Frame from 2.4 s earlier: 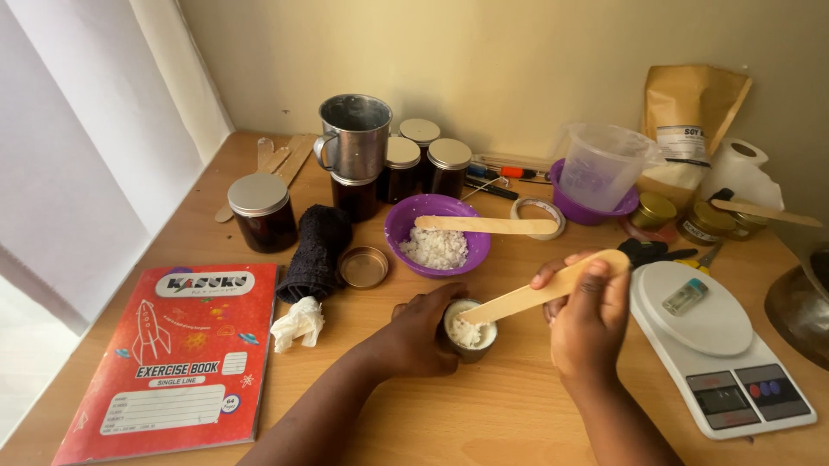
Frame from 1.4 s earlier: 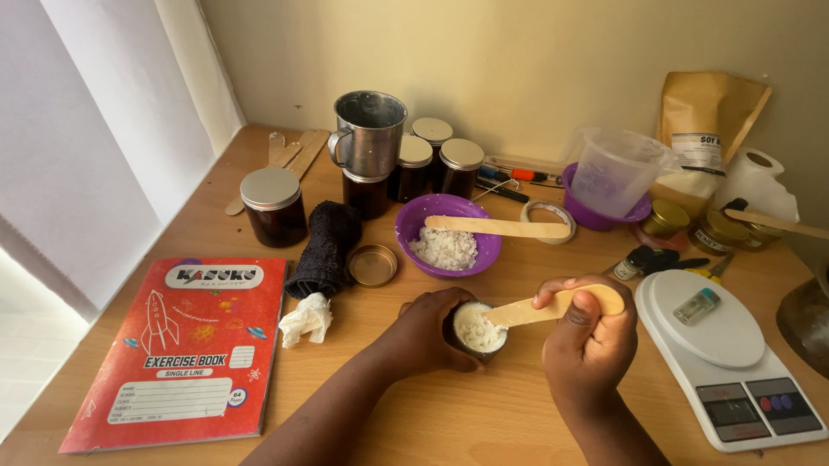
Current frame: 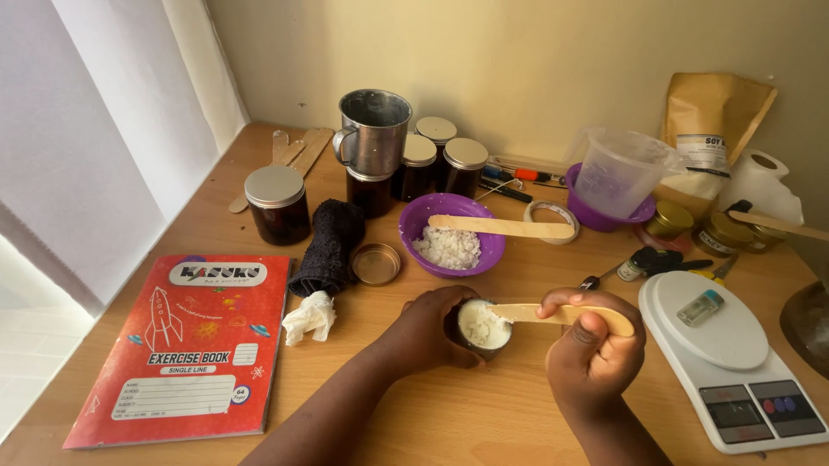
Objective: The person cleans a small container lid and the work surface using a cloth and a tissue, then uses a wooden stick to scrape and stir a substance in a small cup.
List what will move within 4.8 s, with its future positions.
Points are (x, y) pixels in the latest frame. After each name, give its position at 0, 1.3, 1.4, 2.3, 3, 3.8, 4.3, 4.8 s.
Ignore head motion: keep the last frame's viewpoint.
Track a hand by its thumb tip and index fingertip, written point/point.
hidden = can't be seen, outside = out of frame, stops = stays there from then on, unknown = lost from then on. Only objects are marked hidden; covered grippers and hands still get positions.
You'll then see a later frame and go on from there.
wide wooden stick: (561, 315) (557, 295) (565, 298) (560, 316) (552, 288) (563, 325) (555, 317) (552, 292)
left hand: (482, 369)/(480, 308) (467, 363)/(473, 293) (473, 363)/(474, 294) (468, 372)/(487, 317) (463, 370)/(486, 304) (481, 371)/(484, 310) stops
right hand: (593, 314)/(578, 305) (617, 270)/(590, 270) (626, 280)/(604, 279) (597, 318)/(579, 306) (607, 260)/(577, 263) (596, 331)/(579, 316) (586, 316)/(568, 308) (598, 270)/(572, 268)

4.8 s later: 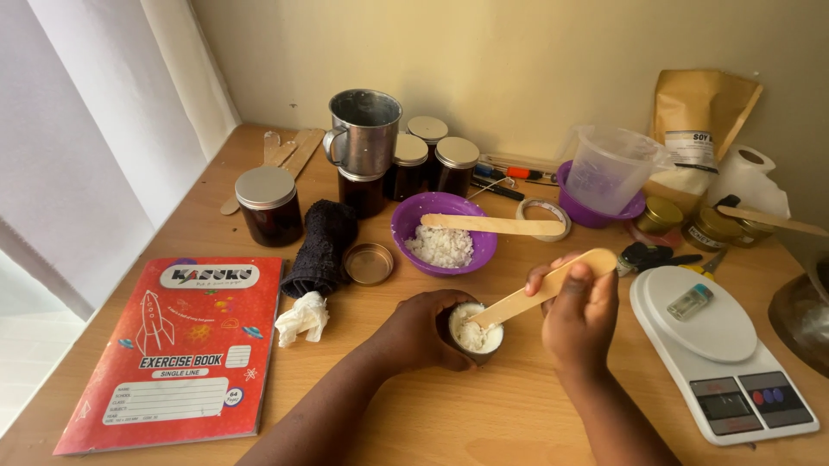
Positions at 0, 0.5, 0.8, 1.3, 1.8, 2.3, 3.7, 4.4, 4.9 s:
wide wooden stick: (543, 289) (558, 302) (562, 318) (567, 317) (543, 325) (534, 304) (548, 321) (533, 285) (545, 291)
left hand: (471, 370)/(478, 305) (465, 356)/(466, 287) (475, 368)/(473, 304) (474, 370)/(474, 306) (474, 370)/(475, 307) (474, 371)/(478, 307) (474, 372)/(473, 307) (471, 369)/(477, 304) (459, 363)/(466, 288)
right hand: (587, 266)/(562, 265) (607, 293)/(590, 285) (599, 323)/(578, 308) (608, 317)/(587, 302) (569, 330)/(553, 319) (562, 297)/(549, 293) (571, 323)/(554, 313) (564, 264)/(543, 264) (586, 264)/(562, 266)

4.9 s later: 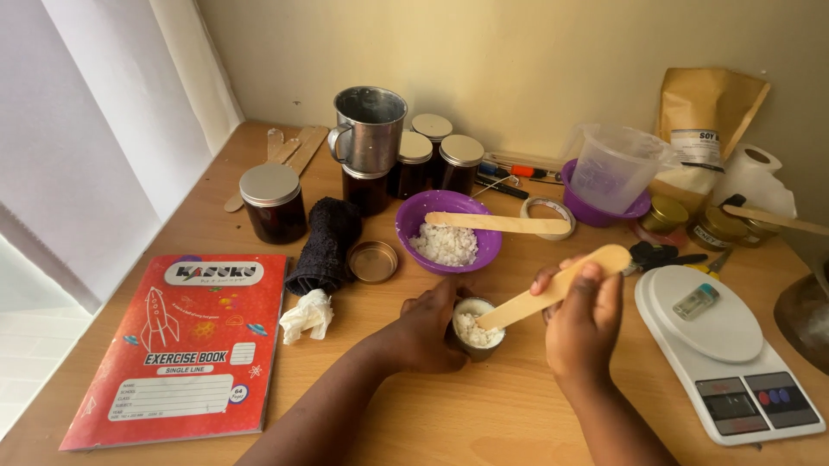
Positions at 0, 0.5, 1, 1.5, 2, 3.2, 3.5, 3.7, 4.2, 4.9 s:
small metal cup of white wax: (478, 328) (476, 323) (477, 325) (483, 313) (456, 268) (447, 202) (451, 211) (452, 210) (447, 207) (446, 204)
wide wooden stick: (552, 290) (567, 315) (544, 295) (570, 281) (557, 278) (544, 242) (539, 240) (525, 241) (497, 268) (484, 274)
left hand: (464, 362)/(471, 286) (480, 370)/(479, 300) (479, 368)/(481, 304) (490, 351)/(484, 297) (455, 292)/(452, 235) (431, 229)/(444, 179) (438, 237)/(446, 186) (440, 237)/(449, 187) (420, 231)/(446, 184) (423, 230)/(449, 183)
right hand: (593, 263)/(569, 265) (594, 319)/(576, 304) (571, 282)/(558, 285) (594, 259)/(592, 264) (595, 283)/(570, 276) (587, 255)/(562, 249) (584, 251)/(556, 247) (569, 253)/(544, 247) (507, 299)/(510, 271) (489, 308)/(488, 275)

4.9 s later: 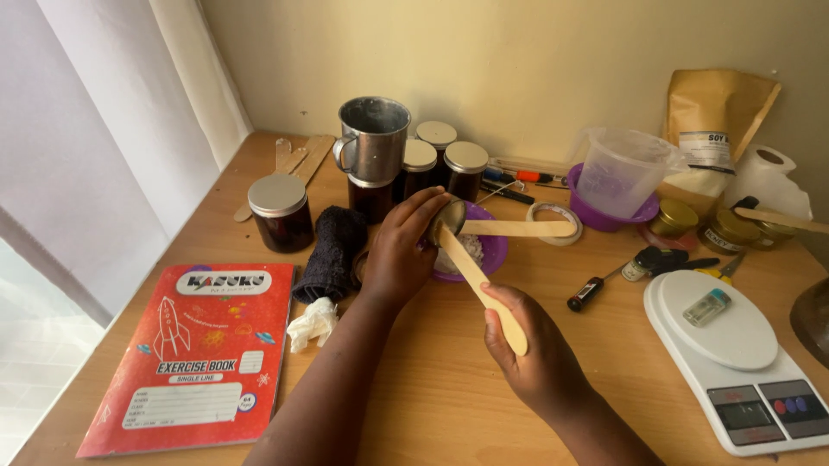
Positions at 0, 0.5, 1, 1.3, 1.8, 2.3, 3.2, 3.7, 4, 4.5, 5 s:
small metal cup of white wax: (444, 219) (441, 217) (440, 217) (440, 217) (430, 213) (423, 203) (472, 328) (473, 341) stops
wide wooden stick: (483, 289) (489, 282) (470, 285) (474, 285) (500, 277) (518, 269) (520, 269) (489, 272) (430, 266) (398, 256) (401, 257)
wide wooden stick: (508, 228) (508, 228) (508, 228) (508, 228) (508, 228) (508, 228) (508, 228) (508, 228) (508, 228) (506, 231) (503, 257)
left hand: (423, 243)/(446, 197) (420, 244)/(439, 191) (420, 242)/(438, 192) (420, 244)/(436, 191) (410, 239)/(426, 186) (442, 222)/(399, 183) (464, 362)/(480, 296) (477, 306)/(471, 253) (446, 261)/(446, 247) (387, 234)/(404, 240) (392, 240)/(410, 245)
right hand: (489, 322)/(486, 289) (499, 317)/(491, 286) (483, 317)/(468, 279) (493, 319)/(467, 280) (512, 312)/(504, 277) (536, 283)/(532, 267) (534, 282)/(542, 263) (525, 314)/(512, 273) (565, 269)/(553, 246) (556, 252)/(573, 226) (535, 268)/(569, 254)

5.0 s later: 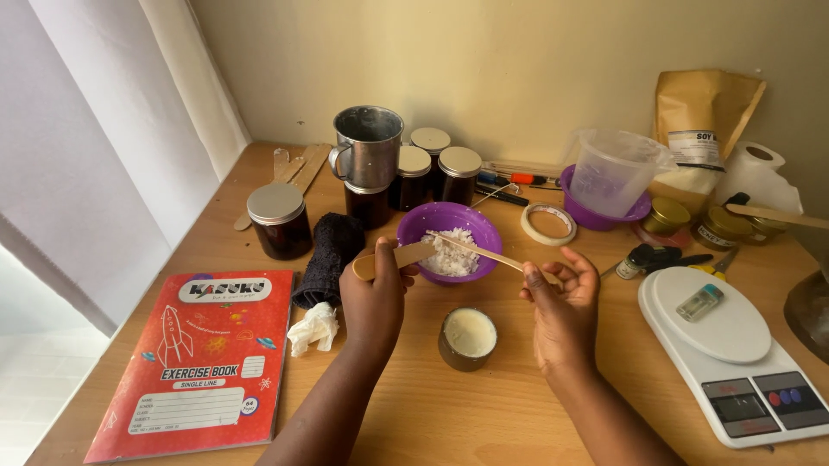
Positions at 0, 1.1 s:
wide wooden stick: (495, 256) (450, 255)
left hand: (385, 243)/(403, 247) (367, 244)/(390, 240)
right hand: (527, 266)/(560, 252) (485, 312)/(469, 278)

